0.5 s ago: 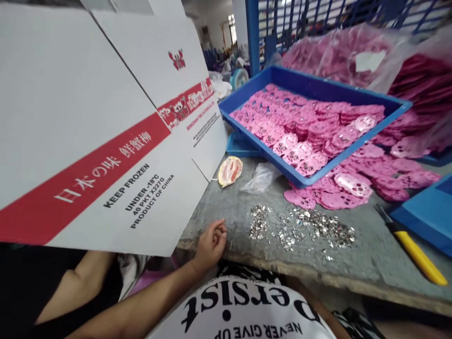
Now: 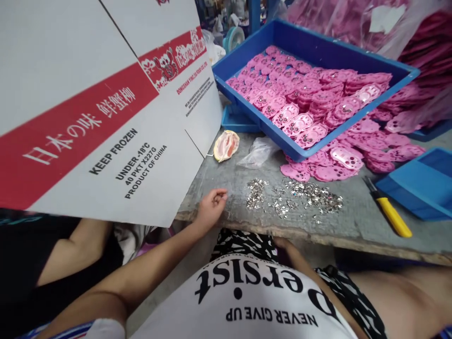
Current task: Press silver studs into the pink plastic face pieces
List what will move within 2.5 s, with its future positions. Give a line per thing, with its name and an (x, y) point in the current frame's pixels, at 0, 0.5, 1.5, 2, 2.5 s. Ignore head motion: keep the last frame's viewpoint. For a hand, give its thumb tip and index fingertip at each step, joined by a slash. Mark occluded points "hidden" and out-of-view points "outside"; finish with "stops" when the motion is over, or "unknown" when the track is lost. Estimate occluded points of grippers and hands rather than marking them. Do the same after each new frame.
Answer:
pink plastic face piece: (295, 171) (295, 171) (299, 172) (295, 174) (282, 171)
left hand: (226, 195)/(227, 191) (256, 183)/(262, 179) (293, 177)/(291, 166) (289, 182)/(294, 169) (280, 173)/(280, 171)

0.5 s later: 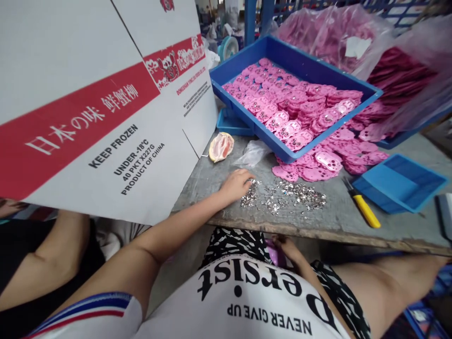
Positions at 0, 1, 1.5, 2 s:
pink plastic face piece: (285, 172) (288, 173) (285, 174) (274, 171)
left hand: (251, 183)/(256, 179) (283, 177)/(281, 168) (280, 182)/(284, 170) (273, 173)/(273, 171)
right hand: (271, 239)/(272, 243) (279, 243)/(281, 245) (279, 243)/(281, 246) (276, 242)/(281, 249)

